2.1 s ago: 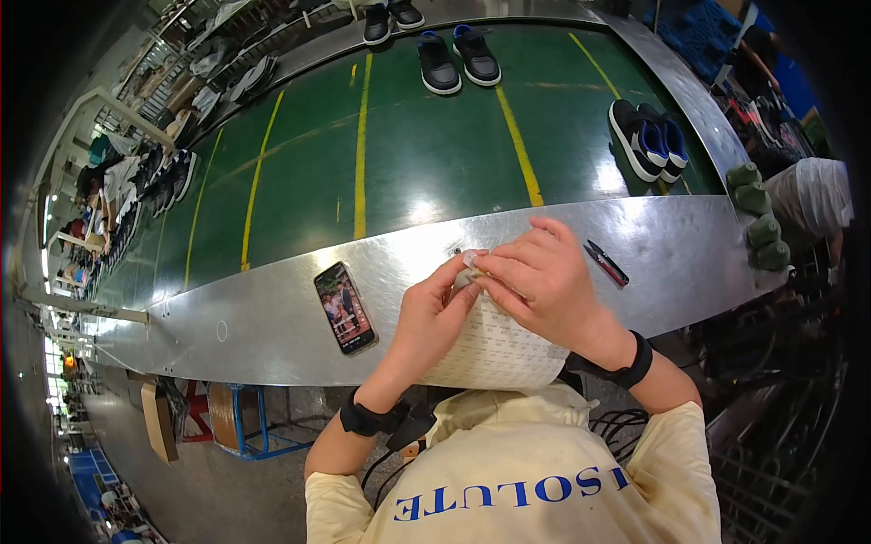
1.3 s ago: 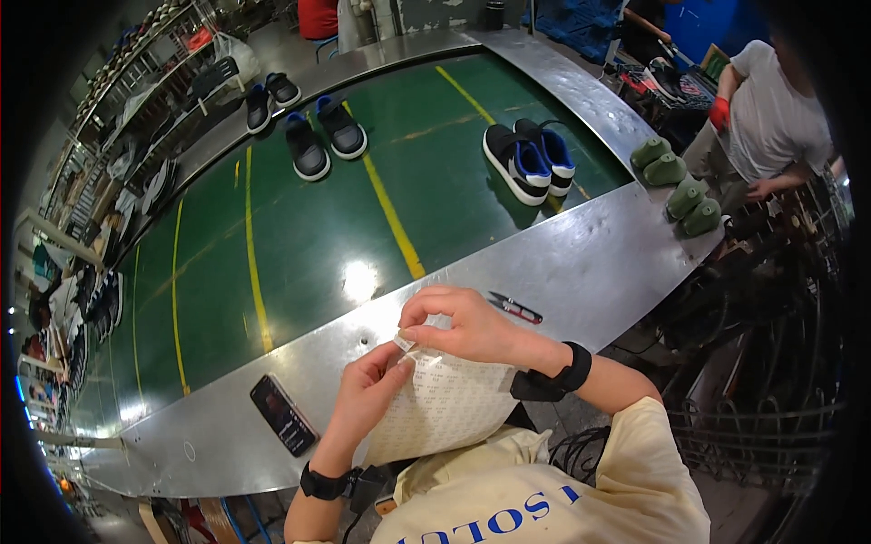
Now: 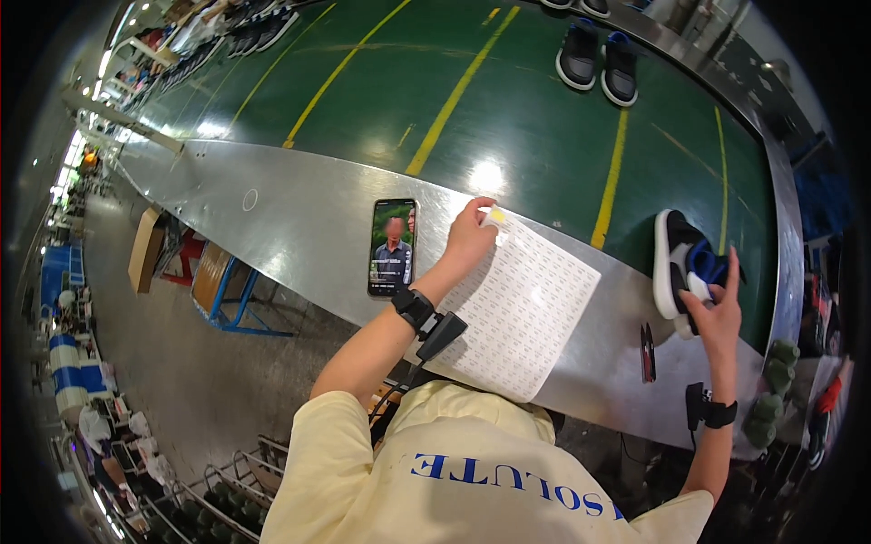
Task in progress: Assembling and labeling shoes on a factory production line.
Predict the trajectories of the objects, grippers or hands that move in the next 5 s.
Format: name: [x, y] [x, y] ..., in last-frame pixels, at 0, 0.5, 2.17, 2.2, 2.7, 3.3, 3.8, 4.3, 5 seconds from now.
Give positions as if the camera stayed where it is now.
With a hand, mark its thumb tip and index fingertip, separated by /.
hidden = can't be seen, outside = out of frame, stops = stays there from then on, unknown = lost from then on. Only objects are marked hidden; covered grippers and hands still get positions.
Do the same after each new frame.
white sheet of sticker labels: [514, 306] [531, 315] stops
black sneaker with blue lining (left foot): [678, 267] [572, 281] [565, 275] [564, 276] [561, 269] [539, 287] [532, 293] stops
black sneaker with blue lining (right foot): [708, 272] [627, 288] [635, 284] stops
small white sticker label: hidden [628, 307] [575, 283] [580, 279] [569, 312] hidden hidden hidden hidden
left hand: [488, 231]/[491, 206] [481, 208]/[474, 173] [552, 299]/[576, 226] [553, 296]/[577, 225] [556, 275]/[566, 210] [532, 309]/[528, 241] [515, 318]/[514, 251] [518, 317]/[522, 253] [527, 317]/[528, 259]
right hand: [689, 296]/[734, 248] [615, 335]/[636, 304] [579, 279]/[577, 284] [584, 272]/[582, 277] [574, 309]/[577, 311] [564, 341]/[565, 337] [572, 341]/[569, 337] [570, 347]/[566, 339] [564, 347]/[562, 344]

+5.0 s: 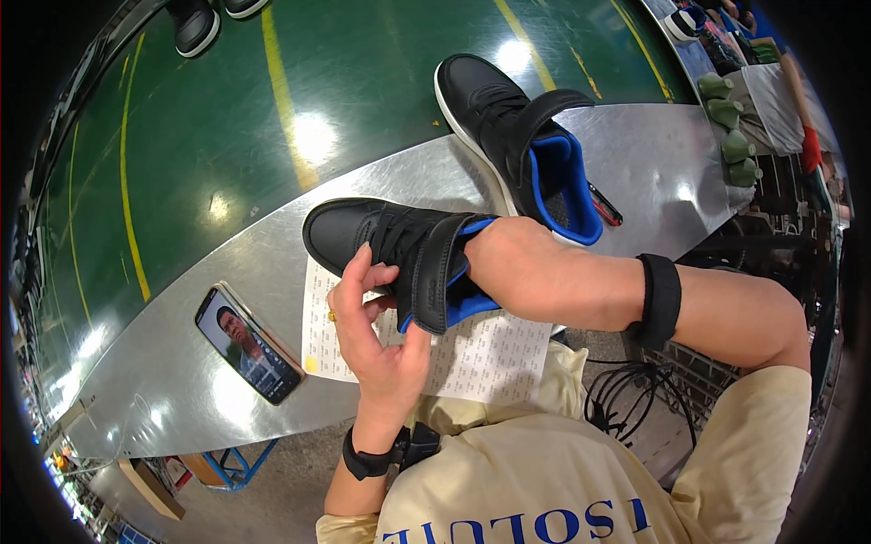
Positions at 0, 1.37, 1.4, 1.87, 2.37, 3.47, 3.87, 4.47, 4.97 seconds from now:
black sneaker with blue lining (left foot): [406, 258] outside outside outside outside stops
black sneaker with blue lining (right foot): [520, 150] outside outside outside outside stops
black sneaker with blue lining (left foot): hidden hidden hidden hidden outside [625, 45] [559, 103] [544, 170] [544, 170]
black sneaker with blue lining (right foot): hidden hidden hidden hidden outside [654, 31] [645, 108] [624, 157] [624, 157]
left hand: [425, 300]/[362, 248] [428, 306]/[406, 268] [431, 310]/[410, 271] [433, 321]/[415, 282] [443, 317]/[426, 278] [392, 289]/[397, 248] [386, 294]/[393, 254] [329, 223]/[288, 212] [334, 226]/[308, 218]
right hand: [496, 281]/[490, 278] outside outside outside outside [643, 57]/[656, 48] [620, 179]/[648, 150] [409, 232]/[393, 192] [410, 233]/[391, 200]

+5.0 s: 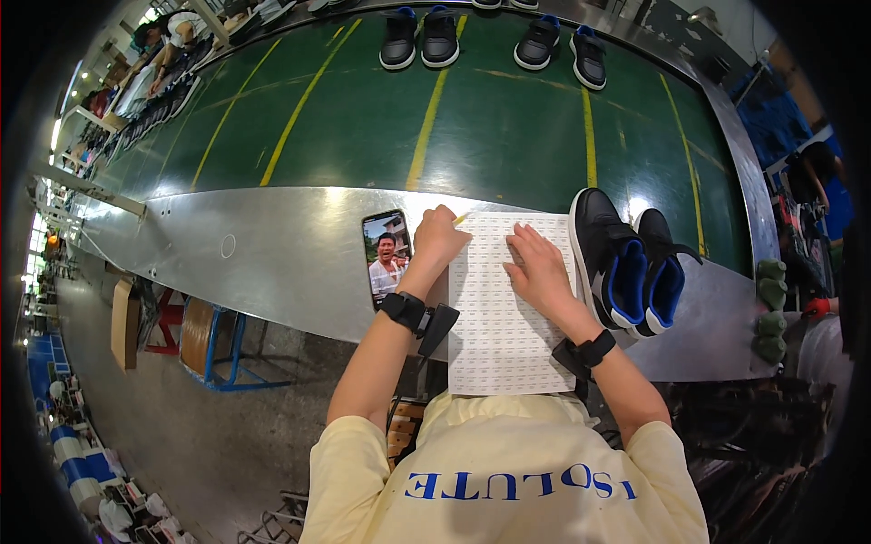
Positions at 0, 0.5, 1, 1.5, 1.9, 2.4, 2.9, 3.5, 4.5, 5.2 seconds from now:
black sneaker with blue lining (left foot): [607, 256] [607, 256] [607, 256] [607, 256] [607, 256] [607, 256] [607, 256] [607, 256] [588, 251] [583, 251]
small white sticker label: hidden hidden hidden [487, 230] [490, 224] [516, 208] [563, 247] [619, 274] hidden hidden
left hand: [463, 237]/[449, 222] [476, 230]/[453, 205] [480, 231]/[450, 192] [483, 236]/[456, 187] [481, 230]/[449, 188] [482, 228]/[477, 187] [556, 243]/[536, 215] [594, 269]/[579, 236] [577, 290]/[563, 234] [577, 289]/[564, 236]
right hand: [509, 267]/[510, 239] [503, 233]/[502, 224] [495, 230]/[497, 222] [496, 235]/[493, 227] [501, 228]/[496, 220] [527, 213]/[522, 217] [577, 249]/[570, 241] [620, 274]/[624, 275] [599, 297]/[603, 296] [597, 299]/[598, 297]

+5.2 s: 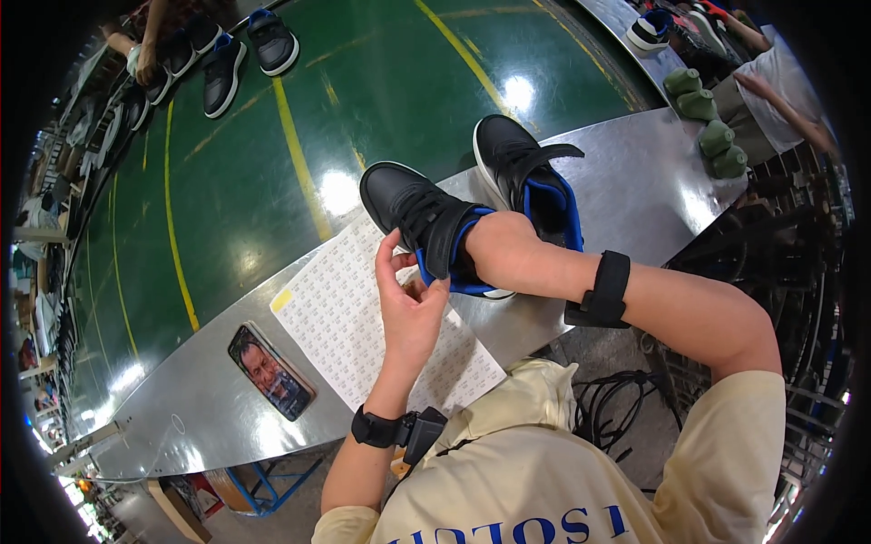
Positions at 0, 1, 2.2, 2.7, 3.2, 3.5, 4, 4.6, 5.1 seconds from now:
black sneaker with blue lining (left foot): [430, 227] [437, 231] [465, 213] [391, 40] outside stops
black sneaker with blue lining (right foot): [528, 184] [528, 184] [526, 168] [417, 14] outside stops
black sneaker with blue lining (left foot): hidden hidden hidden outside outside outside [561, 66] [445, 240] [463, 233]
black sneaker with blue lining (right foot): hidden hidden hidden outside outside outside [604, 63] [510, 188] [505, 185]
red and black thread snips: hidden hidden hidden [545, 231] [545, 231] [545, 231] [545, 231] [556, 229] [564, 228]
left hand: [445, 280]/[395, 231] [444, 267]/[396, 229] [406, 306]/[381, 273] [412, 329]/[391, 296] [405, 330]/[382, 296] [392, 314]/[371, 283] [404, 307]/[381, 273] [401, 300]/[381, 266] [395, 309]/[392, 288]
right hand: [485, 263]/[485, 258] [508, 301]/[501, 285] [531, 298]/[524, 247] outside [368, 87]/[353, 80] [566, 139]/[565, 117] [579, 97]/[589, 81] [501, 285]/[510, 254] [569, 226]/[570, 210]

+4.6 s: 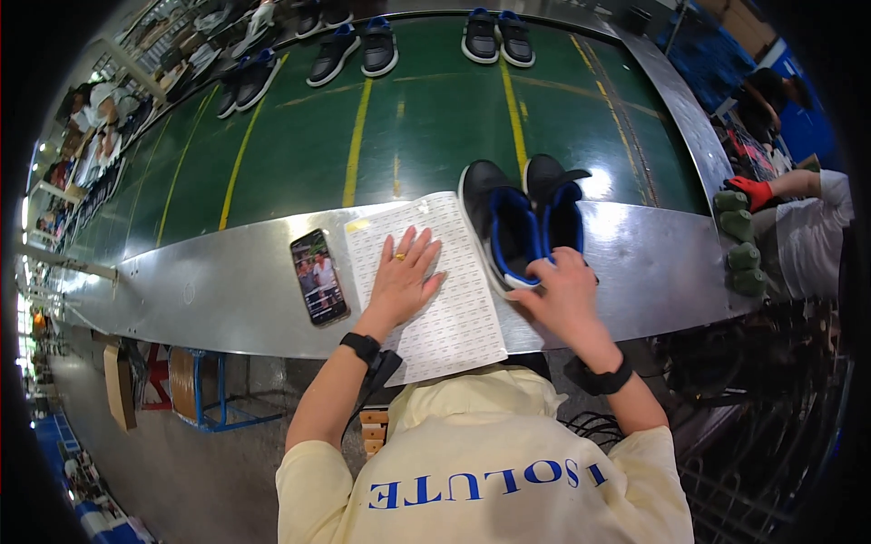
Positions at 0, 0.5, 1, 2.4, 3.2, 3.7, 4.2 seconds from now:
black sneaker with blue lining (left foot): [501, 224] [524, 225] stops
black sneaker with blue lining (right foot): [555, 212] [552, 219] [552, 219] [554, 221] [546, 233] [557, 234] [561, 237]
red and black thread snips: [578, 273] [585, 278] [617, 261] [558, 277] [558, 301] [591, 208] [563, 198]
left hand: [438, 277]/[435, 244] [432, 281]/[438, 261] [491, 230]/[474, 192] [561, 209]/[555, 172] [552, 192]/[549, 181] [560, 186]/[548, 176] [559, 189]/[554, 180]
right hand: [523, 286]/[538, 264] [590, 277]/[594, 265] [611, 275]/[612, 254] [551, 282]/[560, 259] [548, 309]/[554, 281] [592, 216]/[600, 197] [567, 209]/[566, 193]

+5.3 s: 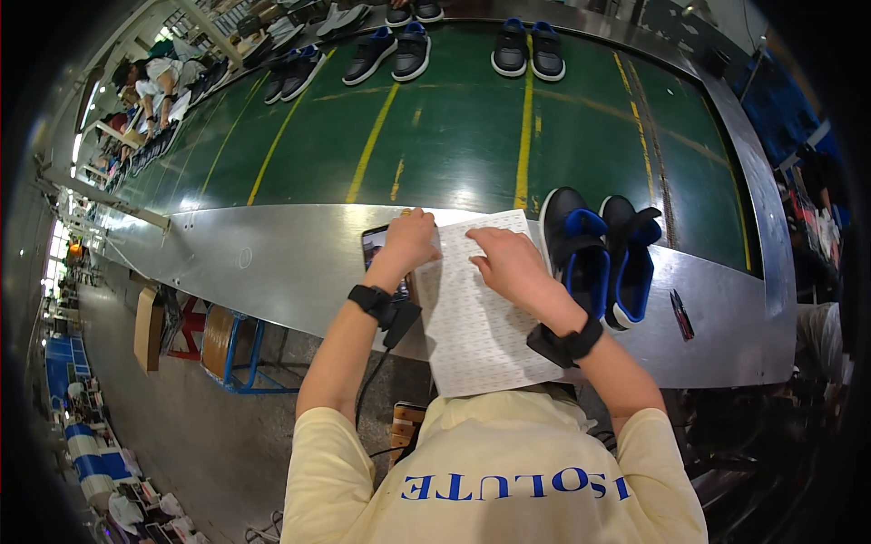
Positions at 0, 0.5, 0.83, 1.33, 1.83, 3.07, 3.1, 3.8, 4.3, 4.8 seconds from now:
white sheet of sticker labels: [490, 305] [491, 296] [492, 301] [501, 308] [503, 306] [508, 292] stops
black sneaker with blue lining (left foot): [576, 253] [576, 253] [576, 253] [576, 253] [576, 253] [576, 253] [576, 253] [576, 253] [598, 254] [582, 249]
small white sticker label: hidden hidden hidden [480, 255] [487, 244] [527, 243] [527, 240] [584, 262] hidden hidden
left hand: [435, 255]/[427, 229] [445, 243]/[447, 230] [457, 248]/[446, 214] [470, 260]/[464, 207] [471, 254]/[455, 203] [520, 252]/[518, 215] [525, 252]/[521, 215] [574, 261]/[550, 221] [583, 271]/[560, 240] [572, 290]/[550, 256]
right hand: [477, 264]/[472, 243] [476, 242]/[475, 229] [473, 249]/[476, 240] [488, 261]/[490, 255] [497, 250]/[495, 246] [535, 237]/[528, 241] [535, 239]/[528, 240] [593, 262]/[591, 261] [596, 282]/[602, 284] [595, 297]/[599, 290]

